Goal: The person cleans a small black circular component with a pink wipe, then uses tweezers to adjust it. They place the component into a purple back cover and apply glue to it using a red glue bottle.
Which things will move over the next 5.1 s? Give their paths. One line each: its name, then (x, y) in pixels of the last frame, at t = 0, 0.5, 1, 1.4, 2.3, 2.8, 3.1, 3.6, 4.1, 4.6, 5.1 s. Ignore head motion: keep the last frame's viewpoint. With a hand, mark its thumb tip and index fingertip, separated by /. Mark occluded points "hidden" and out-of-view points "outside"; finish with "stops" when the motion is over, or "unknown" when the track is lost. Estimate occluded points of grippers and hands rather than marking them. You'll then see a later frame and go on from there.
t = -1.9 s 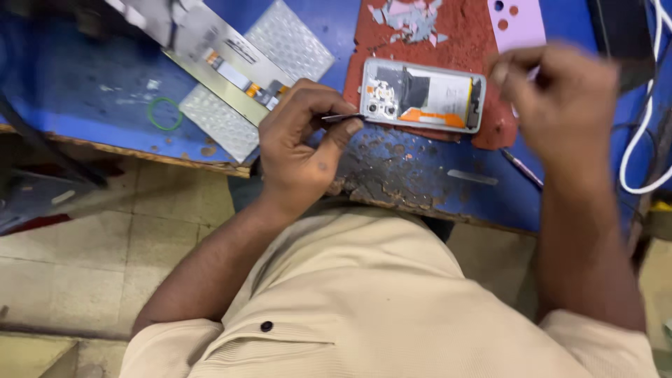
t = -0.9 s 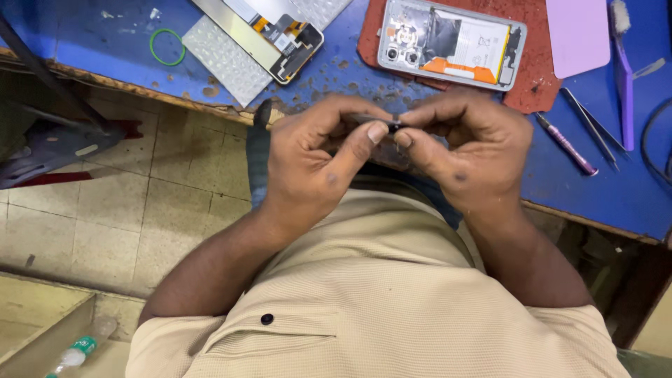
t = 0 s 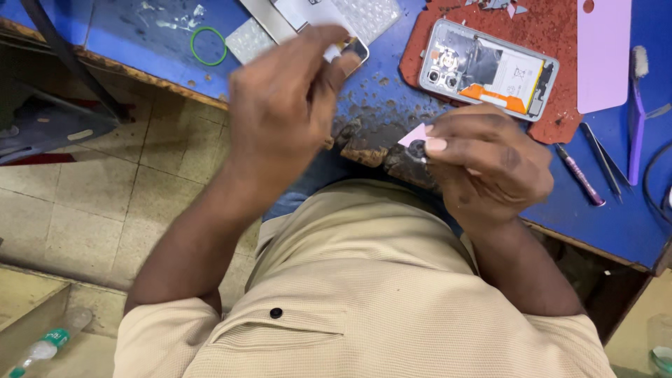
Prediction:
small black camera lens ring: (418, 150) (385, 153) (379, 151) (377, 134) (371, 129) (372, 145) (372, 138) (381, 147) stops
large grey-backed cover shard: (332, 23) (297, 62) stops
pink triangular cover shard: (412, 135) (380, 145) (358, 140) (343, 121) (310, 78) stops
small pink cover shard: hidden (392, 145) (388, 132) (385, 123) (361, 119) (364, 132) (362, 125) (373, 140) (373, 148) stops
left hand: (362, 60)/(347, 34) (373, 150)/(371, 145) (343, 133)/(341, 138) (310, 78)/(302, 70) (362, 127)/(357, 126) (361, 138)/(355, 140) (356, 133)/(355, 140) (365, 144)/(365, 134) (361, 143)/(362, 147) (362, 143)/(364, 138) (368, 147)/(370, 128)
right hand: (424, 139)/(438, 141) (404, 159)/(405, 135) (395, 146)/(399, 140) (386, 139)/(388, 109) (393, 134)/(399, 115) (396, 137)/(400, 122) (390, 143)/(396, 126) (389, 159)/(399, 132) (385, 159)/(397, 139) (392, 157)/(394, 134) (388, 157)/(402, 132)

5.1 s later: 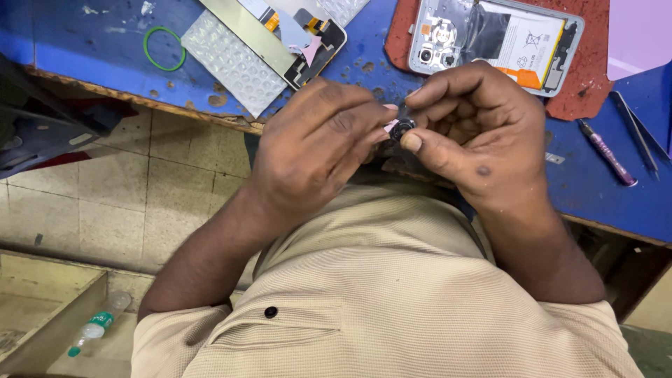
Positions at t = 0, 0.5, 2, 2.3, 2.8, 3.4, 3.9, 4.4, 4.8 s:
small black camera lens ring: (402, 129) (390, 140) (390, 134) (393, 129) (411, 106) (415, 102) (424, 82) (420, 98) (403, 112)
small pink cover shard: (391, 126) (379, 138) hidden hidden hidden hidden hidden hidden hidden
left hand: (388, 129)/(389, 107) (380, 135)/(381, 117) (371, 136)/(375, 114) (374, 132)/(371, 104) (288, 51)/(292, 24) (308, 14)/(298, 15) (391, 71)/(386, 57) (365, 59)/(358, 68) (394, 106)/(395, 90)
right hand: (411, 135)/(427, 104) (402, 145)/(415, 107) (394, 146)/(411, 115) (395, 140)/(411, 110) (420, 113)/(422, 88) (426, 107)/(439, 90) (435, 95)/(454, 62) (428, 107)/(447, 77) (415, 121)/(458, 93)

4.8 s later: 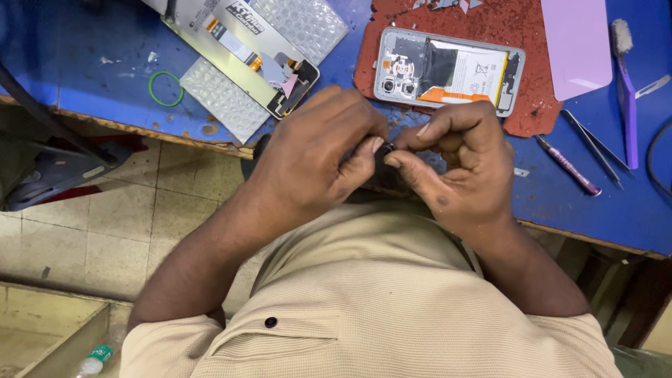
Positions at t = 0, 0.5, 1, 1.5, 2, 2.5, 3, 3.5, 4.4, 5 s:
small black camera lens ring: (385, 149) (392, 154) (402, 137) (394, 140) (393, 150) (373, 130) (382, 127) (389, 129) stops
left hand: (377, 145)/(376, 133) (324, 114)/(321, 111) (366, 126)/(358, 112) (377, 141)/(366, 144) (381, 154)/(370, 153) (357, 127)/(348, 139) (365, 125)/(359, 138) (372, 131)/(362, 141) (378, 143)/(367, 141) (364, 123)/(355, 122)
right hand: (399, 155)/(433, 131) (404, 159)/(420, 125) (416, 143)/(429, 126) (412, 136)/(436, 99) (396, 135)/(415, 128) (435, 141)/(443, 126) (401, 131)/(420, 98) (408, 132)/(417, 101) (406, 135)/(405, 115) (409, 135)/(413, 115)

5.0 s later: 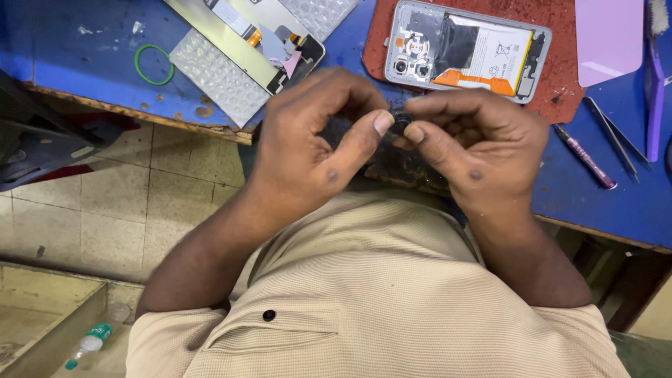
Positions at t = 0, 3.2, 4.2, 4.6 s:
small black camera lens ring: (399, 123) hidden outside outside
left hand: (370, 114)/(360, 113) outside outside outside
right hand: (415, 126)/(420, 105) outside outside outside

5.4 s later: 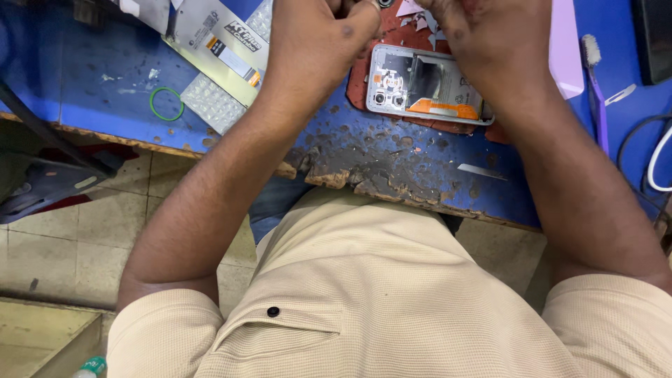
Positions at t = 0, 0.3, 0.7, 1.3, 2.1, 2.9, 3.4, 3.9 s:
small black camera lens ring: (385, 2) (409, 12) (417, 23) (442, 53) (232, 68) (218, 146) (248, 154) (334, 163)
left hand: (367, 9)/(367, 30) (396, 18)/(399, 17) (396, 30)/(385, 36) (366, 21)/(357, 16) (234, 85)/(225, 57) (216, 151)/(206, 137) (247, 159)/(239, 145) (329, 167)/(331, 151)
right hand: (429, 4)/(428, 0) (412, 21)/(422, 11) (435, 40)/(442, 35) (455, 60)/(460, 40) (405, 56)/(415, 48) (622, 181)/(630, 181) (622, 203)/(632, 205) (632, 208)/(644, 211)

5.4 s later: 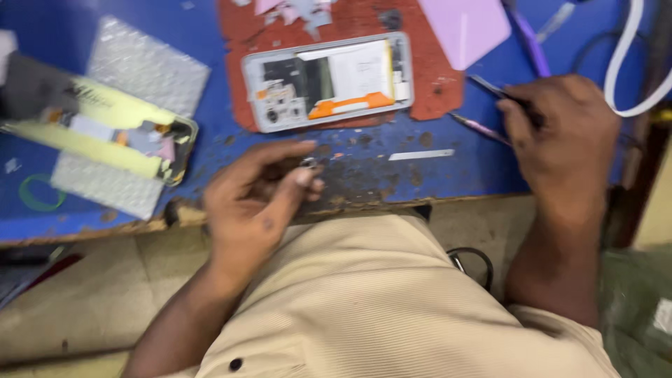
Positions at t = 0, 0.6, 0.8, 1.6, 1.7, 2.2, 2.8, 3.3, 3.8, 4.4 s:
small black camera lens ring: (309, 163) (317, 149) (317, 150) (317, 160) (317, 160) (319, 164) (323, 160) (327, 160) (329, 168) (378, 151)
metal tweezers: (504, 97) (439, 161) (413, 187) (389, 207) (388, 207) (407, 169) (484, 139) (386, 174) (531, 82) (524, 100)
left hand: (303, 171)/(306, 146) (316, 158)/(311, 136) (315, 161)/(309, 142) (316, 171)/(311, 156) (315, 171)/(311, 156) (319, 173)/(314, 156) (322, 169)/(316, 146) (326, 168)/(322, 150) (323, 175)/(321, 156) (375, 159)/(376, 141)
right hand: (515, 106)/(525, 96) (395, 161)/(422, 142) (372, 179)/(389, 171) (351, 186)/(364, 187) (349, 185)/(361, 187) (368, 170)/(377, 166) (405, 142)/(406, 136) (347, 166)/(350, 155) (541, 104)/(539, 91) (414, 173)/(424, 162)

